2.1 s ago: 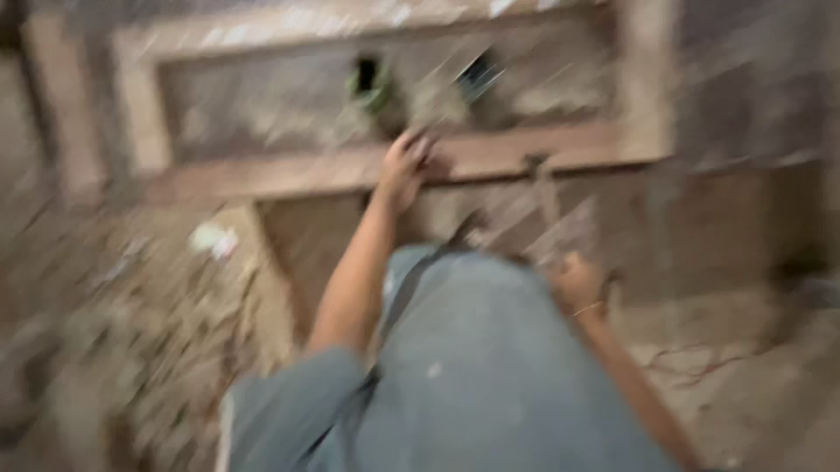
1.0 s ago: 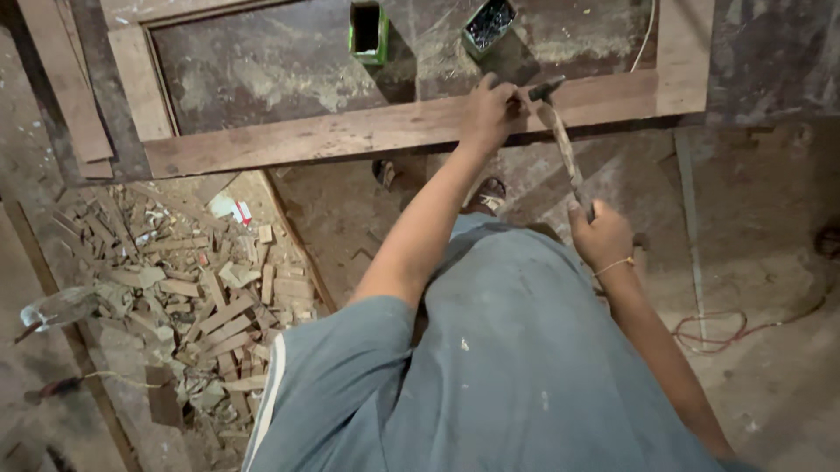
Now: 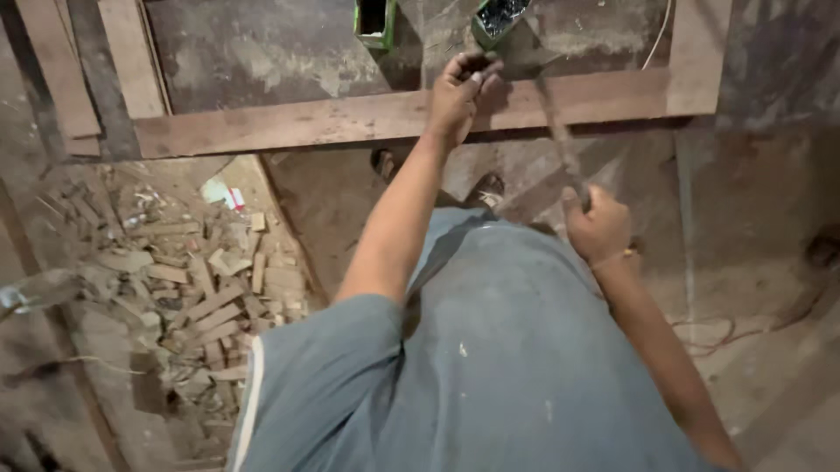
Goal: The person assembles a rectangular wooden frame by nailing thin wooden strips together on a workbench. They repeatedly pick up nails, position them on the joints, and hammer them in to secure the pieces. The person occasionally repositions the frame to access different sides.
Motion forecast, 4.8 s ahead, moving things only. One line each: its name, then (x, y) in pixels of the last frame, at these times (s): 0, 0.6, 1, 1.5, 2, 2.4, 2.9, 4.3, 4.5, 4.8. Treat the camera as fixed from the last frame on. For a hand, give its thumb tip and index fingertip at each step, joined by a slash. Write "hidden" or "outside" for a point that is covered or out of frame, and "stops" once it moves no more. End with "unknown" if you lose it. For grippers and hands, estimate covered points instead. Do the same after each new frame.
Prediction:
wooden-handled hammer: (559, 131) (577, 137) (554, 140) (677, 146) (644, 141) (652, 130) (658, 137) (800, 0) (824, 3) (837, 1)
small green box full of nails: (499, 20) (499, 20) (499, 20) (499, 20) (499, 20) (499, 20) (499, 20) (499, 20) (499, 20) outside
left hand: (479, 66)/(482, 46) (481, 96)/(474, 62) (486, 190)/(492, 191) (541, 149)/(546, 148) (605, 86)/(617, 65) (600, 97)/(619, 58) (572, 91)/(583, 46) (499, 42)/(485, 42) (534, 11)/outside outside
right hand: (566, 187)/(584, 196) (573, 205)/(591, 215) (558, 206)/(578, 211) (625, 220)/(630, 235) (616, 216)/(626, 224) (626, 205)/(639, 218) (623, 202)/(637, 218) (705, 87)/(716, 110) (714, 102)/(747, 111) (791, 87)/(808, 105)

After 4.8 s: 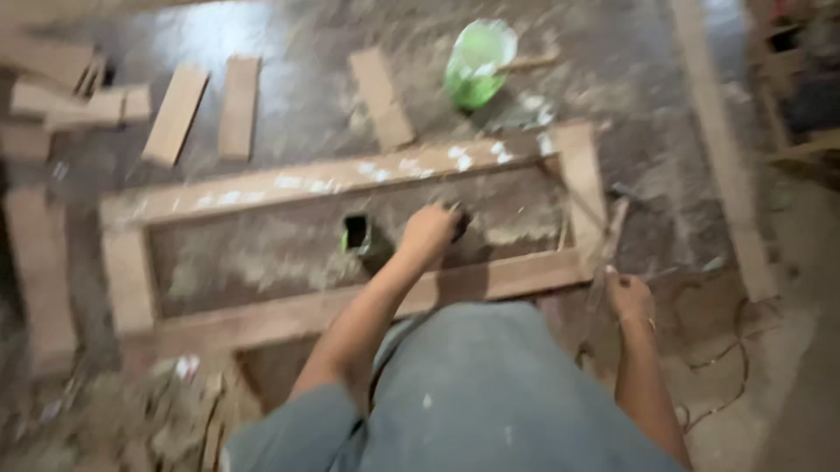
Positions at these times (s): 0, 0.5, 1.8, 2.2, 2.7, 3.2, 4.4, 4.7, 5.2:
wooden-handled hammer: (612, 239) (583, 243) (583, 243) (583, 243) (583, 243) (583, 243) (599, 247) (580, 212) (552, 177)
long wooden strip: (715, 138) (712, 109) (299, 183) (317, 205) (318, 210) (318, 216) (339, 203) stops
small green box full of nails: (455, 220) (436, 239) (409, 259) stops
left hand: (449, 230)/(451, 227) (424, 251)/(428, 245) (325, 240)/(272, 189) (293, 240)/(277, 205) (315, 231)/(301, 202) (312, 240)/(299, 208) (493, 168)/(494, 170) (511, 176)/(510, 174) (509, 184)/(507, 176)
right hand: (610, 276)/(624, 284) (697, 279)/(768, 280) (558, 251)/(582, 208) (459, 212)/(462, 176) (467, 203)/(469, 172) (468, 205)/(468, 175) (584, 292)/(591, 288) (583, 259)/(587, 243) (574, 227)/(567, 196)

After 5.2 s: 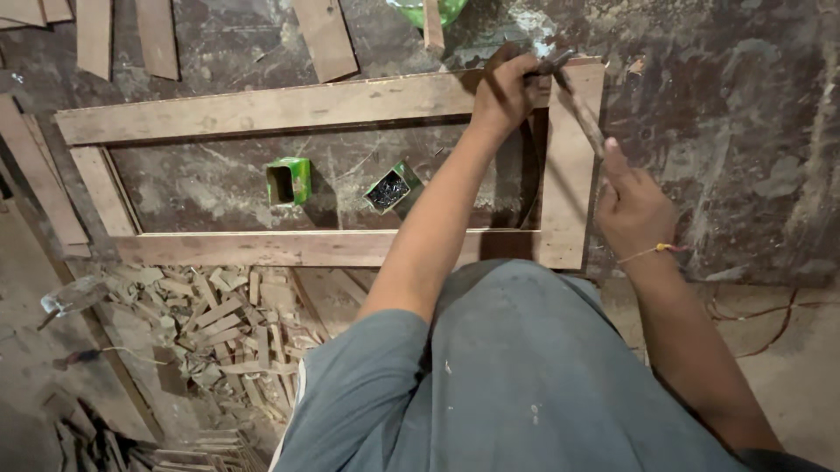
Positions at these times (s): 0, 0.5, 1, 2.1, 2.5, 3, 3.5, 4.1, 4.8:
wooden-handled hammer: (581, 113) (608, 47) (544, 31) (605, 123) (605, 97) (587, 122) (573, 111) (788, 267) (785, 204)
left hand: (538, 79)/(537, 64) (522, 95)/(513, 52) (491, 121)/(485, 64) (496, 119)/(485, 67) (482, 78)/(476, 41) (492, 112)/(486, 66) (492, 109)/(482, 59) (495, 105)/(484, 58) (403, 137)/(395, 105)
right hand: (611, 183)/(609, 137) (594, 120)/(617, 107) (543, 78)/(558, 60) (612, 177)/(625, 175) (604, 164)/(628, 169) (601, 183)/(623, 183) (597, 175)/(618, 173) (621, 193)/(642, 188) (632, 172)/(653, 181)

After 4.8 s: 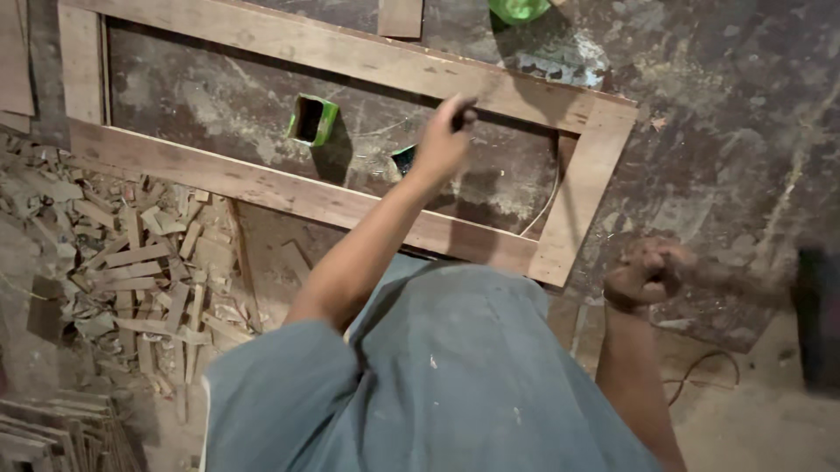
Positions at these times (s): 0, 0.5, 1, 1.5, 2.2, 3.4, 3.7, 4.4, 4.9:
wooden-handled hammer: (748, 288) (617, 179) (377, 57) (156, 8) outside (195, 20) (173, 21) (249, 12) (142, 8)
left hand: (467, 127)/(474, 95) (352, 170)/(363, 169) (158, 52)/(164, 56) outside (160, 12)/outside (191, 33)/(170, 1) (187, 36)/outside (164, 25)/outside (140, 19)/(132, 8)
right hand: (637, 232)/(643, 246) (572, 227)/(592, 246) (368, 137)/(389, 143) (212, 51)/(178, 18) (223, 49)/(207, 10) (222, 54)/(246, 53) (202, 54)/(220, 50) (203, 45)/(219, 40) (110, 27)/(147, 36)

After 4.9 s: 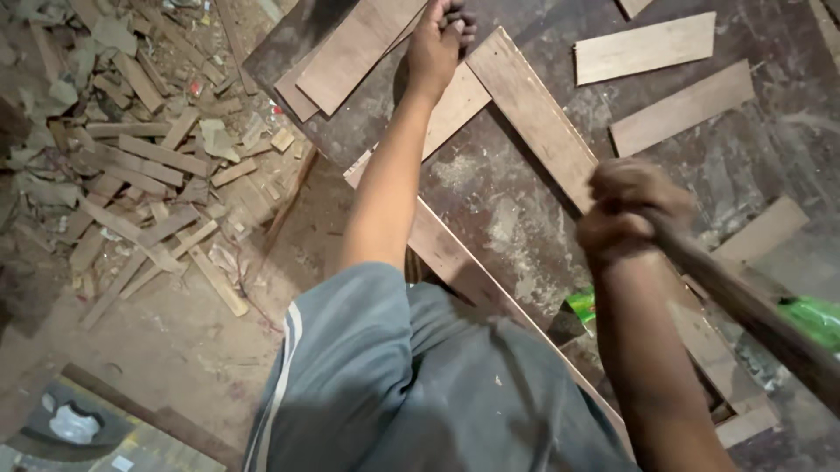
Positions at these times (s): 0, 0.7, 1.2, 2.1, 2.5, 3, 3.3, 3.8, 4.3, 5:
wooden-handled hammer: (748, 304) (708, 365) (706, 365) (709, 346) (713, 347) (674, 332) (677, 445) (668, 312) (667, 320) (709, 415)
small green box full of nails: (674, 372) (674, 372) (674, 372) (674, 372) (674, 372) (674, 372) (674, 372) (674, 372) (674, 372) (693, 342)
left hand: (460, 22)/(463, 5) (595, 151)/(614, 145) (708, 278)/(715, 276) (713, 267)/(719, 256) (713, 263)/(712, 253) (709, 262)/(713, 252) (706, 259)/(713, 247) (705, 261)/(712, 250) (697, 261)/(700, 250) (722, 386)/(722, 381)
right hand: (603, 187)/(592, 185) (663, 400)/(651, 408) (669, 405)/(701, 396) (686, 382)/(688, 377) (695, 381)/(689, 379) (650, 356)/(658, 360) (662, 367)/(666, 371) (653, 351)/(655, 356) (640, 363)/(637, 368) (683, 441)/(666, 434)

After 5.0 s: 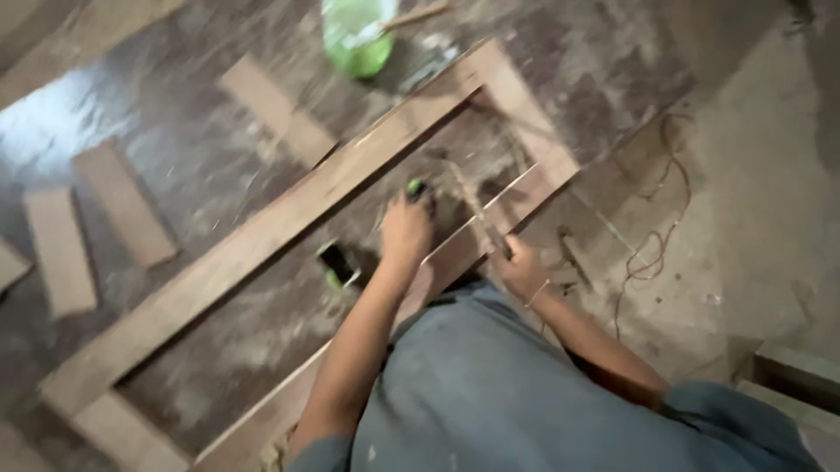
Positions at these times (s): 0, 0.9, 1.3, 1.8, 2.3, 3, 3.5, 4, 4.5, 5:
wooden-handled hammer: (475, 207) (473, 191) (483, 190) (446, 165) (362, 177) (340, 162) (359, 125) (378, 87) (400, 171) (423, 141)
small green box full of nails: (417, 193) (363, 261) (369, 255) (346, 266) stops
left hand: (425, 211)/(427, 203) (361, 267)/(361, 263) (358, 255)/(355, 248) (342, 180)/(345, 179) (287, 188)/(281, 185) (283, 196)/(274, 188) (268, 198)/(260, 189) (265, 194)/(263, 193) (271, 187)/(265, 188) (355, 142)/(349, 139)
right hand: (489, 248)/(497, 248) (517, 218)/(522, 215) (516, 215)/(520, 208) (483, 197)/(493, 200) (420, 195)/(396, 173) (396, 184)/(381, 162) (395, 177)/(384, 159) (395, 175)/(410, 172) (447, 204)/(450, 194) (465, 171)/(481, 170)

